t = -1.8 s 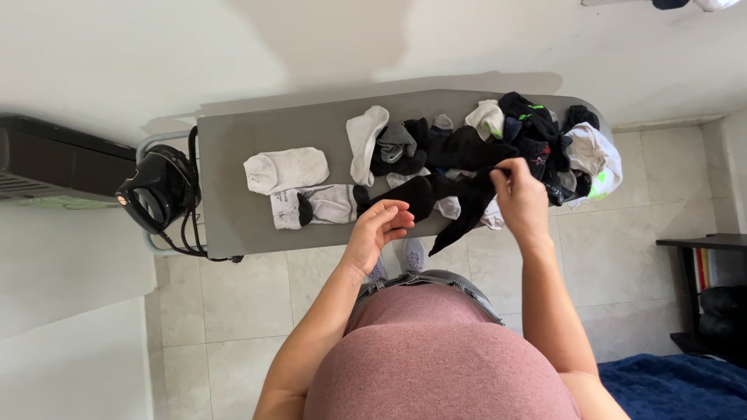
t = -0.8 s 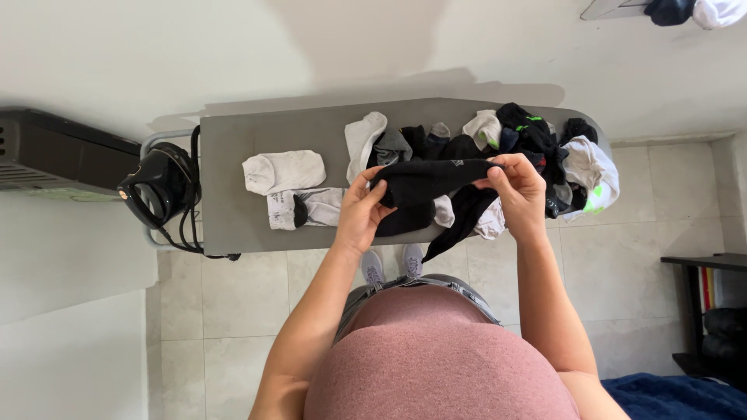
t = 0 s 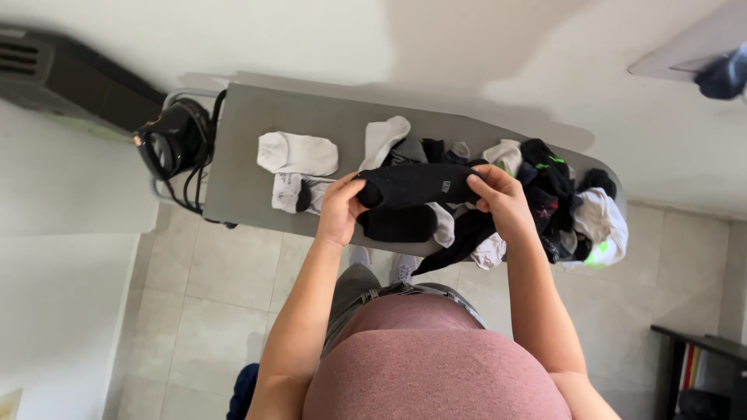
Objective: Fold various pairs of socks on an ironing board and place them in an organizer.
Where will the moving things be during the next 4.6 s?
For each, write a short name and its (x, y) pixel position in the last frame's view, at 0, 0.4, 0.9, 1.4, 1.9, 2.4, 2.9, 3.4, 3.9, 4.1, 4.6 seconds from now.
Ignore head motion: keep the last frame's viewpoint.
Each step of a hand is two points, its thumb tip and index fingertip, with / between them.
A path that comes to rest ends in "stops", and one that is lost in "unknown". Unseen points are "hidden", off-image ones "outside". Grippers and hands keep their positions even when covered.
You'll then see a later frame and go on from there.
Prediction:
black ankle sock with grey logo: (417, 186) (388, 169) (327, 114) (315, 103) (313, 93) (323, 97) (319, 95) (329, 100) stops
plain black ankle sock: (399, 224) (399, 224) (399, 224) (399, 224) (399, 224) (399, 224) (399, 224) (399, 224) (436, 212) (424, 210) (431, 199)
black sock with yellow lettering: (479, 168) (479, 168) (479, 168) (479, 168) (479, 168) (479, 168) (479, 168) (479, 168) (479, 168) (479, 168) (455, 170)
left hand: (360, 181)/(370, 174) (333, 166)/(332, 154) (286, 110)/(283, 87) (279, 112)/(281, 91) (280, 88)/(275, 69) (285, 104)/(278, 74) (295, 90)/(294, 74) (400, 176)/(405, 167) (411, 222)/(414, 206) (400, 202)/(397, 191) (413, 169)/(420, 157)
right hand: (471, 177)/(469, 177) (446, 178)/(446, 171) (364, 129)/(357, 123) (353, 112)/(340, 110) (292, 110)/(292, 83) (294, 98)/(305, 90) (335, 118)/(335, 104) (454, 206)/(464, 194) (461, 201)/(470, 196) (458, 210)/(469, 201) (463, 174)/(467, 162)

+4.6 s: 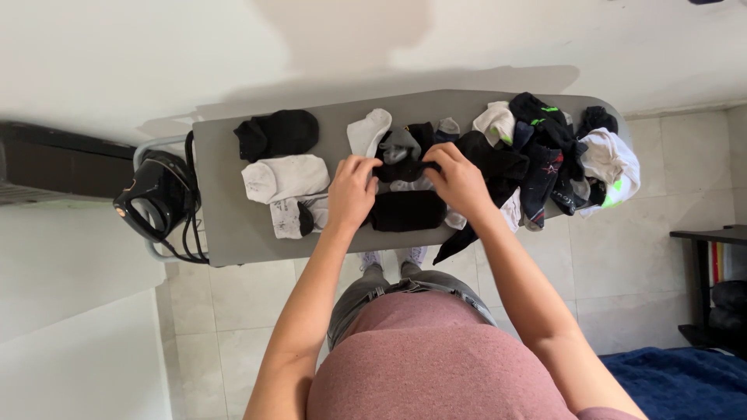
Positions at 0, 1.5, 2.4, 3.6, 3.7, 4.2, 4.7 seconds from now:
black sock with yellow lettering: (420, 163) (528, 153) (603, 121) (483, 119) (489, 107) (429, 160) (409, 157)
black sock with yellow lettering: (493, 161) (493, 161) (461, 153) (404, 161) (407, 170) (402, 167) (410, 169)
left hand: (376, 179)/(378, 165) (386, 155)/(379, 146) (440, 144)/(439, 137) (397, 174)/(398, 147) (404, 171)/(409, 154) (405, 163)/(394, 153) (404, 127)/(405, 115)
right hand: (426, 172)/(426, 159) (647, 159)/(626, 151) (671, 151)/(659, 146) (490, 105)/(502, 108) (500, 101)/(510, 109) (441, 165)/(432, 146) (418, 187)/(409, 155)

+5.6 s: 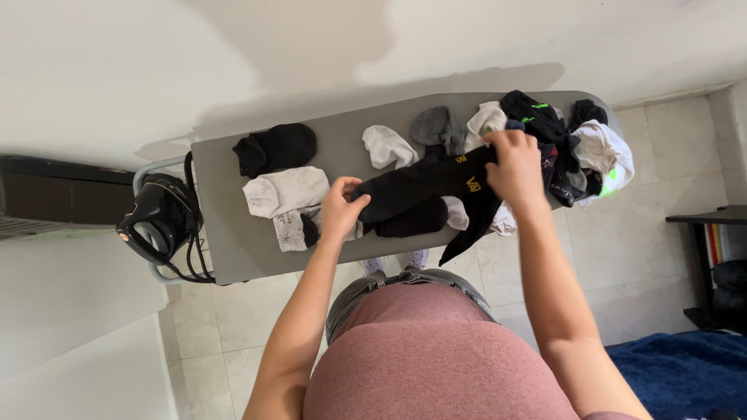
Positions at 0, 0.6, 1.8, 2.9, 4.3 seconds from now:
black sock with yellow lettering: (426, 178) (439, 179) (438, 170) (428, 139) (420, 144)
black sock with yellow lettering: (432, 189) (445, 187) (438, 172) (428, 142) (420, 146)
left hand: (368, 196)/(359, 182) (385, 187)/(378, 181) (438, 169)/(437, 166) (428, 159)/(416, 143) (410, 151)/(411, 147)
right hand: (481, 167)/(481, 137) (412, 186)/(417, 161) (457, 168)/(451, 159) (438, 162)/(445, 155) (431, 173)/(436, 159)

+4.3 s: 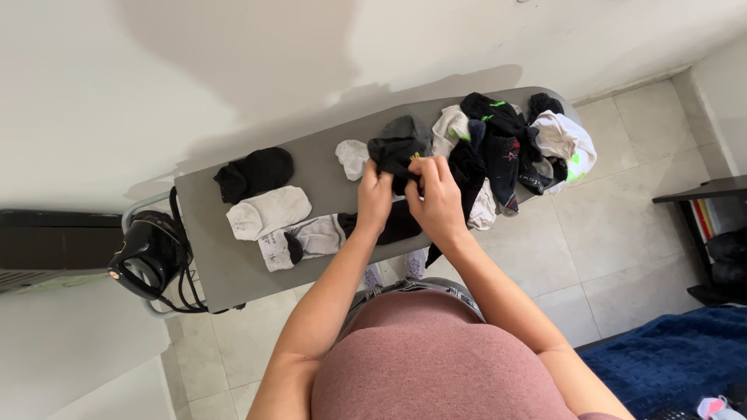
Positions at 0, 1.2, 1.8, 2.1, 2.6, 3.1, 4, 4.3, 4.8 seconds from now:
black sock with yellow lettering: (398, 155) (473, 217) (644, 311) outside outside outside (598, 280) (675, 386) (675, 386)
black sock with yellow lettering: (398, 157) (473, 217) (644, 311) outside outside outside (598, 280) (675, 386) (675, 386)
left hand: (390, 164)/(391, 159) (439, 176)/(454, 183) (526, 239)/(537, 246) (633, 324)/(617, 311) (666, 336)/(644, 336) (658, 327)/(650, 312) (566, 289)/(570, 288) (555, 295)/(559, 294) (606, 291)/(612, 286)
right hand: (411, 182)/(413, 169) (482, 163)/(475, 178) (580, 267)/(556, 252) (631, 335)/(629, 337) (657, 356)/(641, 349) (634, 333)/(629, 324) (550, 296)/(545, 297) (546, 312)/(540, 310) (626, 296)/(623, 285)

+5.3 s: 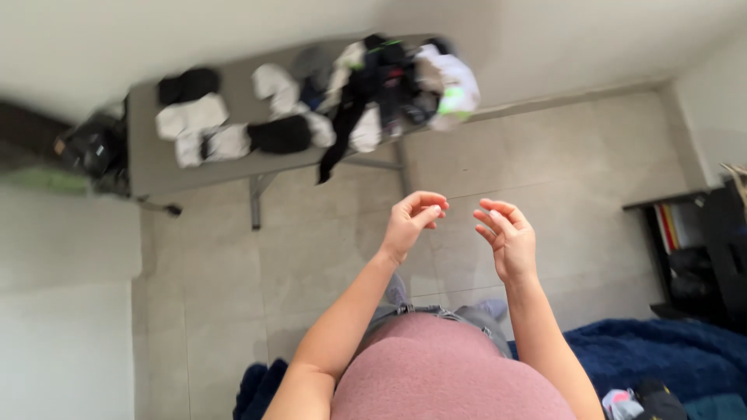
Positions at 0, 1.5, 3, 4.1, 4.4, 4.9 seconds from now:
long plain black sock: (343, 128) (297, 90) (385, 52) outside outside outside
left hand: (436, 208)/(443, 202) (262, 95)/(267, 91) (294, 10)/(299, 10) outside (281, 41)/(281, 39) (289, 101)/(292, 100)
right hand: (496, 213)/(492, 204) (311, 70)/(310, 51) outside outside outside (318, 67)/(308, 61)

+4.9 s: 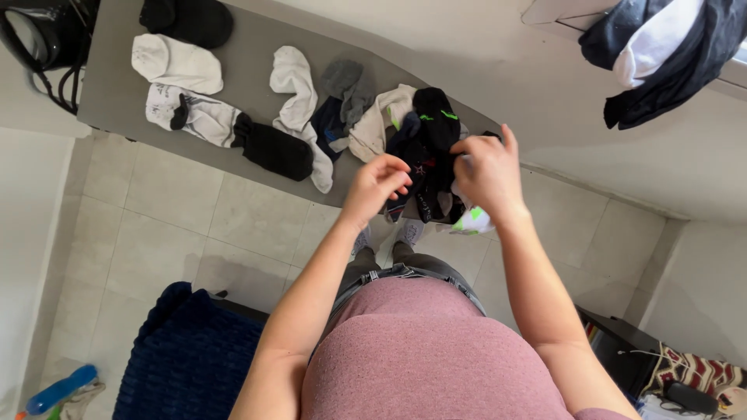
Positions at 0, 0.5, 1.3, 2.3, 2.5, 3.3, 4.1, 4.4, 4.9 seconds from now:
black socks with neon green marks: (437, 117) (445, 153) (374, 210) (374, 210) (374, 210) (374, 210) (351, 229) (376, 200) (455, 99)
left hand: (403, 174)/(405, 171) (396, 167)/(387, 125) (358, 158)/(355, 148) (306, 234)/(307, 229) (310, 238)/(310, 235) (312, 256)/(311, 255) (301, 219)/(296, 212) (333, 164)/(321, 159) (303, 97)/(300, 94)
right hand: (461, 162)/(456, 153) (475, 131)/(487, 119) (466, 155)/(469, 145) (334, 247)/(328, 243) (345, 238)/(341, 236) (361, 234)/(359, 216) (326, 219)/(317, 201) (357, 198)/(358, 190) (403, 72)/(403, 60)

